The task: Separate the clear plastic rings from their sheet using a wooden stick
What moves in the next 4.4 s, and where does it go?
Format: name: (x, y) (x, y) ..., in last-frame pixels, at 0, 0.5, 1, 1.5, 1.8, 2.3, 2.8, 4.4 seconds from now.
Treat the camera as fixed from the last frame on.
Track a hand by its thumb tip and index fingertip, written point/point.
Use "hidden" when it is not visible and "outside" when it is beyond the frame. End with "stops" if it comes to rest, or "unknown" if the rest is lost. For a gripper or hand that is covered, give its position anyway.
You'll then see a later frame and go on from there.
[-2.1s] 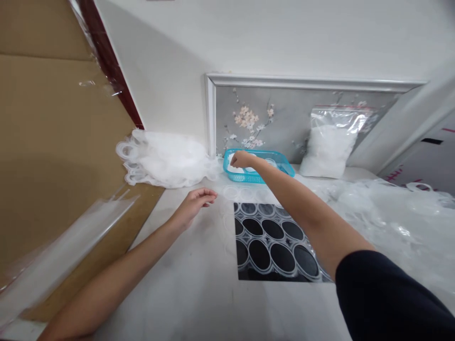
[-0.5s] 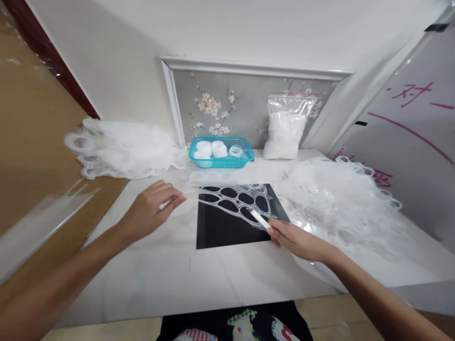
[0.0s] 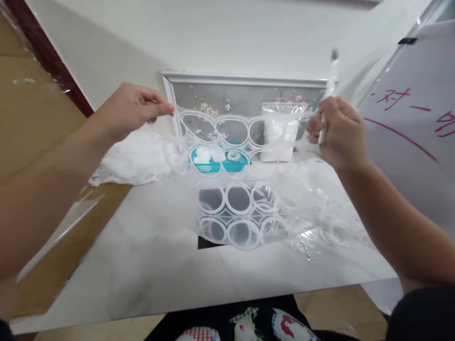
clear plastic ring sheet: (235, 180) (232, 150) (235, 163) (239, 198) (240, 215) (242, 217) (237, 220) (237, 220)
flat pale stick with dark tip: (328, 97) (340, 80) (314, 85) (295, 176) (279, 188) (267, 178) (232, 192) (242, 172)
left hand: (173, 104)/(169, 110) (161, 105)/(157, 110) (175, 100)/(171, 105) (190, 226)/(188, 231) (202, 217)/(202, 220) (200, 200)/(197, 203) (202, 221)/(204, 217) (204, 231)/(207, 222)
right hand: (335, 89)/(325, 109) (336, 88)/(308, 105) (310, 86)/(310, 101) (294, 178)/(303, 191) (284, 193)/(286, 209) (264, 186)/(270, 188) (234, 191)/(233, 183) (227, 178)/(223, 181)

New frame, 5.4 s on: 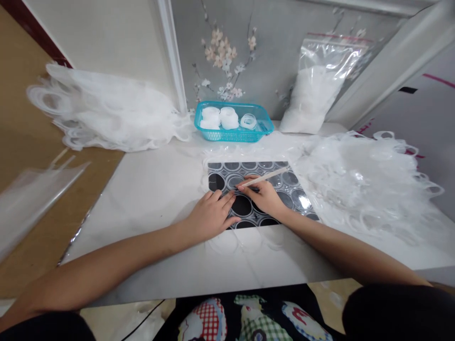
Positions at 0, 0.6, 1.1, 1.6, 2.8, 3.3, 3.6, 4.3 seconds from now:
flat pale stick with dark tip: (263, 177) (262, 180) (271, 159) (257, 174) (275, 176) (273, 184) (314, 133) (291, 175)
left hand: (240, 219)/(235, 197) (239, 219)/(235, 197) (234, 215)/(233, 197) (235, 210)/(233, 197) (256, 210)/(250, 195) (256, 211)/(252, 194) (256, 211)/(250, 198) (276, 210)/(271, 192)
right hand: (239, 187)/(236, 189) (239, 190)/(234, 192) (251, 168)/(246, 173) (239, 184)/(235, 187) (261, 181)/(257, 183) (257, 188)/(250, 189) (293, 146)/(284, 145) (284, 175)/(277, 182)

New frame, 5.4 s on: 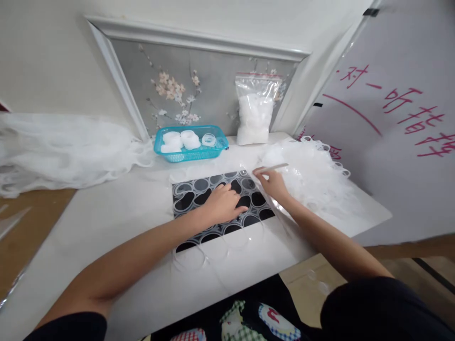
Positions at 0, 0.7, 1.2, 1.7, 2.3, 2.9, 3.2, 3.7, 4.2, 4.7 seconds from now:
flat pale stick with dark tip: (271, 169) (250, 186) (272, 173) (268, 176) (269, 177) (294, 138) (252, 181) (248, 188) (250, 171) (236, 186)
left hand: (247, 210)/(236, 204) (254, 213)/(246, 200) (250, 208)/(247, 198) (249, 209)/(247, 198) (249, 209)/(247, 199) (250, 212)/(248, 200) (243, 216)/(238, 202) (242, 217)/(237, 202) (241, 220)/(237, 205) (221, 225)/(217, 208)
right hand: (257, 169)/(253, 172) (256, 180)/(250, 180) (254, 178)/(251, 180) (250, 184)/(248, 186) (250, 184)/(248, 186) (278, 146)/(273, 146) (245, 183)/(242, 185) (239, 191)/(238, 193) (251, 175)/(244, 174) (224, 191)/(221, 194)

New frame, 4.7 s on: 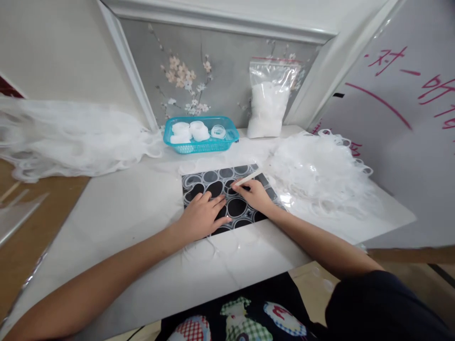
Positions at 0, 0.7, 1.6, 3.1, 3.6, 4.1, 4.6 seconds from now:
flat pale stick with dark tip: (247, 178) (248, 186) (282, 143) (231, 179) (235, 149) (217, 165) (203, 186)
left hand: (230, 217)/(226, 200) (230, 219)/(228, 202) (222, 215)/(224, 203) (206, 214)/(210, 205) (205, 219)/(210, 209) (202, 227)/(200, 212) (203, 229)/(199, 213)
right hand: (234, 183)/(231, 186) (232, 193)/(228, 195) (263, 140)/(264, 144) (213, 193)/(213, 193) (232, 162)/(228, 162) (215, 160)/(215, 161) (194, 200)/(193, 201)

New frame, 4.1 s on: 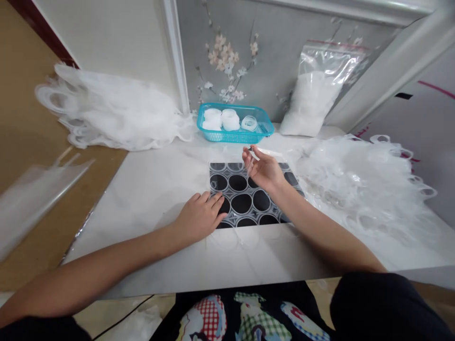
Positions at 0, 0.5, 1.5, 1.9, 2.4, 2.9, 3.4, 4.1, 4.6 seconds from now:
flat pale stick with dark tip: (254, 154) (233, 175) (276, 148) (312, 115) (316, 122) (255, 148) (228, 187) stops
small bunch of clear plastic rings: hidden hidden (258, 169) (278, 144) (279, 143) (237, 121) (256, 153) (261, 155) (288, 150)
left hand: (225, 214)/(223, 199) (226, 216)/(223, 200) (229, 181)/(229, 174) (260, 129)/(251, 123) (280, 156)/(267, 156) (236, 112)/(224, 128) (254, 132)/(256, 138) (280, 155)/(265, 153) (287, 181)/(269, 198)
right hand: (249, 149)/(249, 151) (221, 187)/(219, 187) (259, 148)/(256, 151) (302, 106)/(288, 111) (301, 123)/(295, 136) (254, 173)/(247, 174) (276, 129)/(255, 154) (320, 114)/(236, 139) outside/(265, 108)

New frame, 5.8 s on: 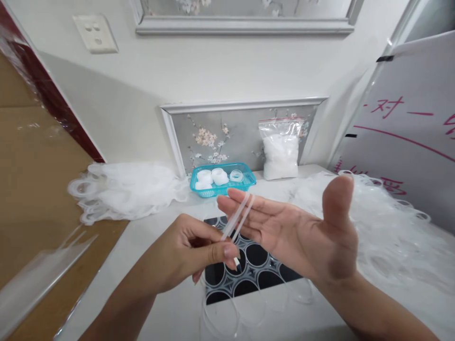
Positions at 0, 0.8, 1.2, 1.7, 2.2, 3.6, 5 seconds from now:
clear plastic ring sheet: (250, 258) (250, 258) (250, 258) (250, 258) (250, 258) (250, 258) (261, 292)
flat pale stick with dark tip: (233, 256) (233, 256) (233, 256) (233, 256) (233, 256) (216, 260) hidden
small bunch of clear plastic rings: (238, 218) (218, 206) (202, 182) (205, 182) (204, 183) (205, 191) (205, 191)
left hand: (238, 249)/(238, 267) (223, 202)/(219, 187) (205, 182)/(199, 176) (210, 181)/(205, 181) (209, 182)/(203, 179) (216, 308)/(217, 300) outside
right hand: (349, 180)/(225, 194) (234, 235)/(207, 220) (248, 225)/(242, 214) (257, 223)/(252, 221) (254, 227)/(249, 225) (230, 254)/(238, 255) unknown

